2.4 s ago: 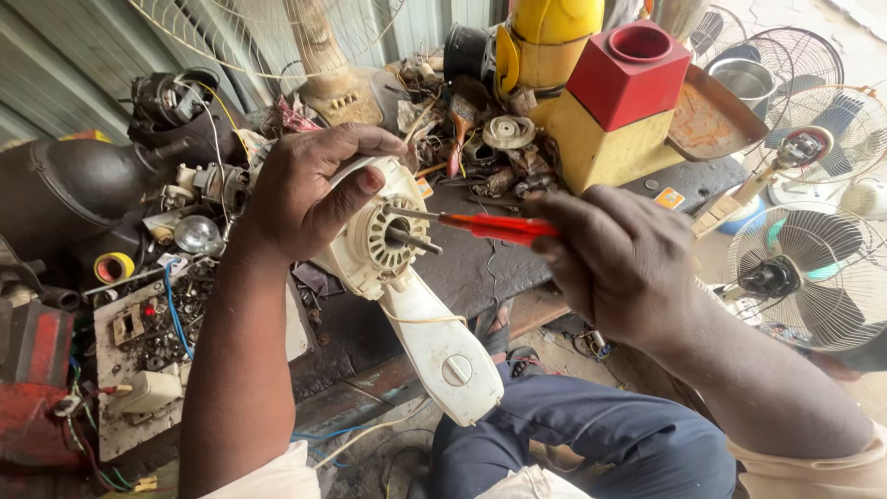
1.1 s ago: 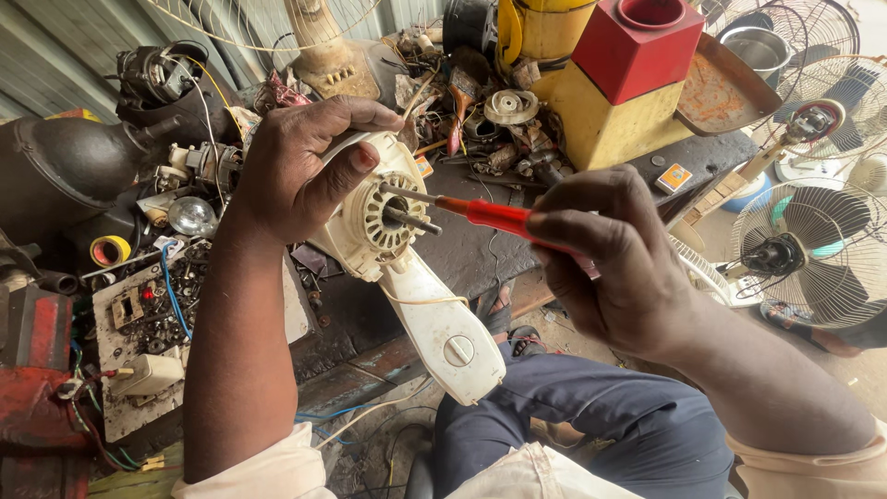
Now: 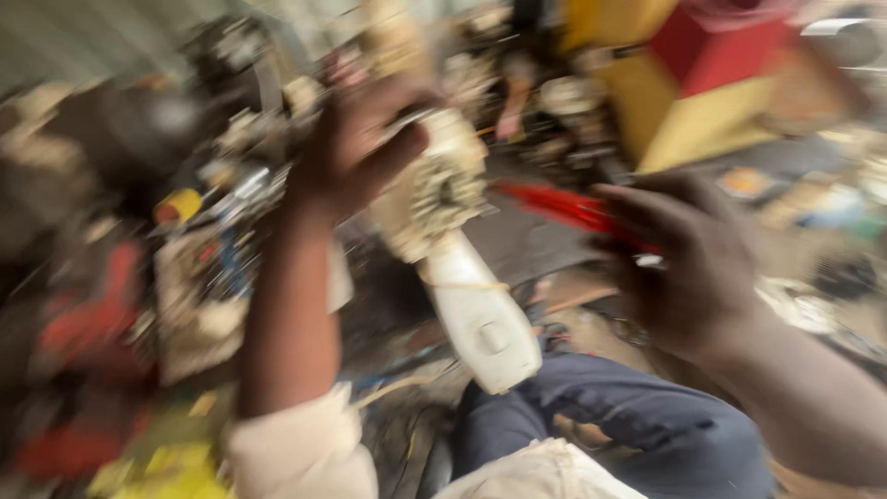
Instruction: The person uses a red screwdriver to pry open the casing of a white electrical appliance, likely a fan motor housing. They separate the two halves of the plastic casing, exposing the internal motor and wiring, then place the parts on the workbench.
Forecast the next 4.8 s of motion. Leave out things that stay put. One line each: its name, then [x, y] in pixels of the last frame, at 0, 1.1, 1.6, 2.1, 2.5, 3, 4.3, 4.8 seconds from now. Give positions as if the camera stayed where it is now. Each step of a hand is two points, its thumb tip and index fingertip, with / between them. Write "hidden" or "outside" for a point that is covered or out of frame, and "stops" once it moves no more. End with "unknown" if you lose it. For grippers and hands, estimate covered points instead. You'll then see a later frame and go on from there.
red-handled screwdriver: [543, 202] [550, 269] [525, 245] [555, 245] [547, 248] [556, 249] [542, 269] [554, 250]
white fan motor housing with base: [443, 233] [485, 201] [479, 203] [504, 215] [493, 223] [485, 224] [473, 230] [503, 226]
left hand: [428, 135]/[443, 103] [416, 135]/[434, 87] [420, 135]/[436, 93] [465, 130]/[469, 98] [449, 134]/[458, 101] [459, 139]/[469, 103] [458, 146]/[479, 107] [496, 142]/[494, 98]
right hand: [603, 240]/[612, 196] [589, 321]/[628, 307] [555, 289]/[574, 270] [560, 291]/[592, 263] [546, 294]/[582, 255] [591, 302]/[591, 276] [583, 320]/[550, 284] [587, 303]/[577, 256]

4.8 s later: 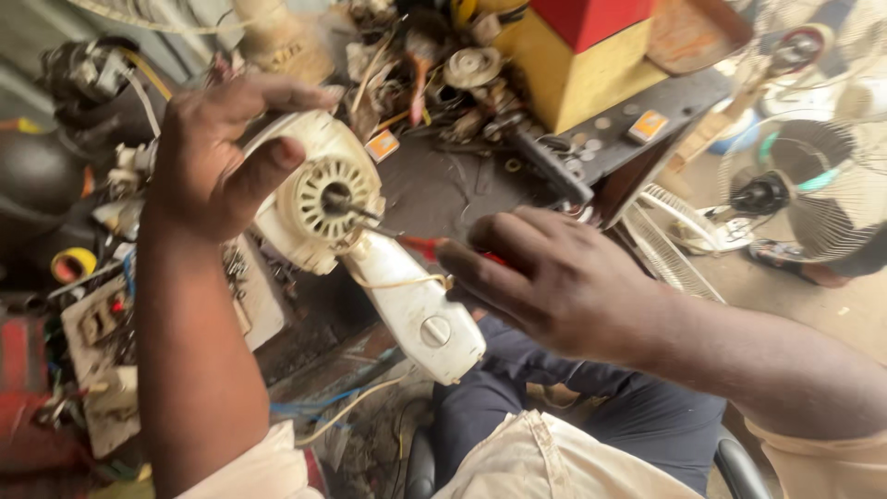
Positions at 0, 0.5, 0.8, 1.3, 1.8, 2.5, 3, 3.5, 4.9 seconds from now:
red-handled screwdriver: [427, 247] [426, 246] [427, 253] [438, 258] [433, 255] [427, 255] [429, 244] [449, 234] [473, 228]
white fan motor housing with base: [352, 238] [359, 239] [362, 240] [349, 243] [319, 254] [321, 252] [306, 257] [314, 249] [338, 240]
left hand: [302, 154]/[315, 98] [310, 151]/[321, 102] [317, 150]/[325, 99] [307, 155]/[316, 112] [294, 160]/[304, 113] [288, 156]/[305, 110] [286, 155]/[298, 108] [305, 148]/[314, 111] [325, 145]/[332, 87]
right hand: [470, 295]/[452, 248] [485, 290]/[461, 240] [471, 296]/[447, 261] [445, 307]/[481, 252] [481, 292]/[444, 281] [461, 289]/[469, 256] [491, 276]/[483, 254] [511, 261]/[495, 242] [519, 243]/[527, 201]

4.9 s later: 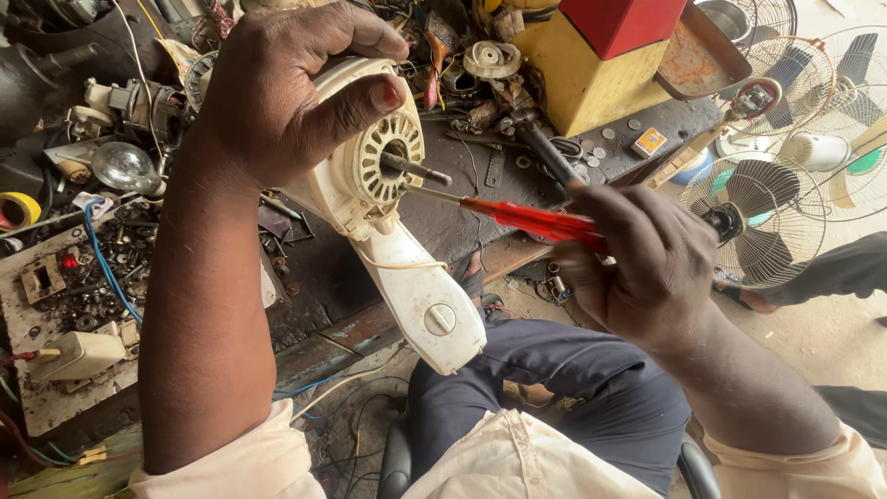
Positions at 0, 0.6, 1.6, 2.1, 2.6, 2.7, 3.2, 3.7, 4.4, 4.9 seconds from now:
red-handled screwdriver: [513, 215] [509, 213] [488, 235] [472, 210] [488, 215] [503, 205] [546, 177] [542, 189] [517, 179] [462, 154]
white fan motor housing with base: [377, 211] [379, 207] [363, 214] [348, 202] [359, 208] [360, 209] [377, 197] [382, 195] [392, 185] [396, 184]
left hand: [391, 103]/[387, 48] [391, 99]/[386, 54] [376, 103]/[386, 74] [365, 82]/[371, 32] [380, 80]/[371, 34] [382, 77]/[364, 35] [358, 76]/[353, 28] [374, 89]/[358, 29] [372, 84]/[363, 25] [358, 78]/[351, 25]
right hand: [554, 235]/[580, 190] [569, 246]/[581, 187] [546, 265]/[582, 220] [519, 262]/[541, 218] [531, 257]/[538, 224] [520, 246]/[558, 185] [530, 239]/[553, 195] [559, 237]/[571, 213] [514, 210]/[521, 199] [468, 188]/[468, 179]

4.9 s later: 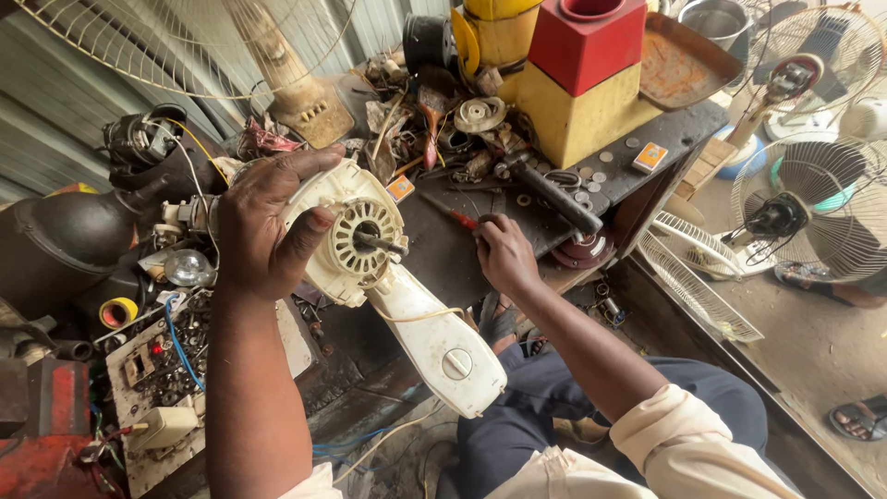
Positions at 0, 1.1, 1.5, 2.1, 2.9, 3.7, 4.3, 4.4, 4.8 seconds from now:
red-handled screwdriver: [462, 219] [449, 233] [449, 233] [449, 233] [449, 233] hidden hidden hidden hidden
white fan motor housing with base: [380, 277] [342, 315] [340, 311] [346, 302] [352, 312] [427, 330] [499, 226] [476, 226] [445, 222]
left hand: [331, 208]/[330, 158] [273, 282]/[275, 262] [267, 279]/[255, 243] [251, 284]/[239, 235] [244, 291]/[245, 242] [313, 276]/[355, 256] unknown
right hand: [481, 242]/[479, 234] [472, 249]/[466, 227] [478, 241]/[480, 216] [378, 332]/[358, 278] [388, 336]/[356, 303] [453, 370]/[441, 302] [441, 287]/[476, 244] [424, 277]/[461, 238] [406, 276]/[439, 239]

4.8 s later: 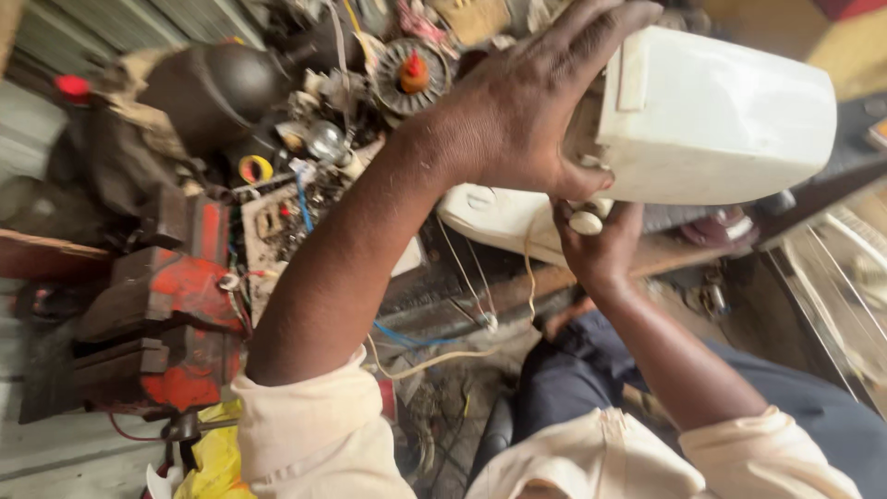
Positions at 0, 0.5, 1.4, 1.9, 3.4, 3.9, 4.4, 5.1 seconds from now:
red-handled screwdriver: hidden hidden [851, 306] [733, 227] [788, 239] [741, 274] [759, 279] [658, 244]
white fan motor housing with base: [638, 152] [643, 180] [645, 186] [632, 187] [653, 179] [660, 179] [654, 175] hidden
left hand: [586, 181]/[644, 2] [575, 197]/[614, 39] [595, 198]/[637, 39] [598, 206]/[658, 42] [613, 210]/[668, 42] [619, 196]/[626, 99] [626, 199]/[606, 153] unknown
right hand: [551, 202]/[604, 173] [633, 238]/[664, 203] [846, 351]/[871, 321] [754, 260]/[760, 228] [807, 265]/[806, 243] [748, 308]/[760, 290] [773, 305]/[775, 291] [657, 250]/[672, 244]

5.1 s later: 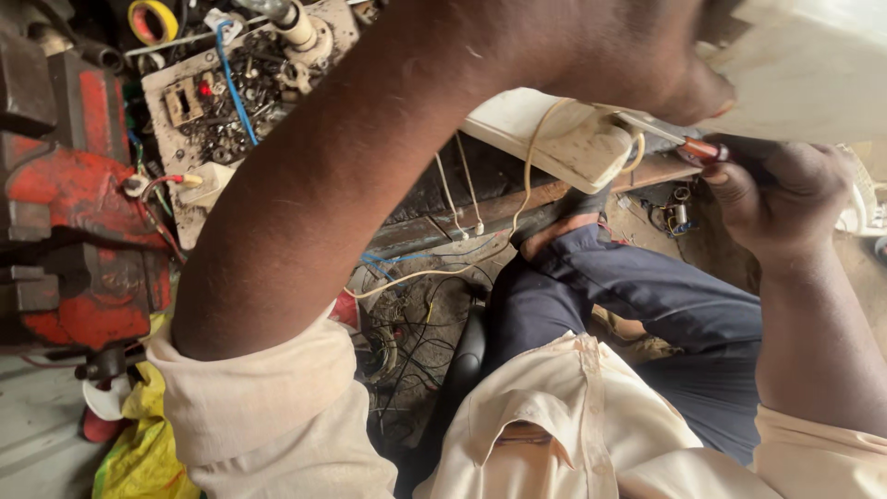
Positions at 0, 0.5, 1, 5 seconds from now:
red-handled screwdriver: [697, 148] [652, 184] [679, 160] [680, 58]
right hand: [707, 159]/[724, 151] [668, 214]/[664, 215] [705, 171]/[714, 154] [572, 76]/[635, 24]

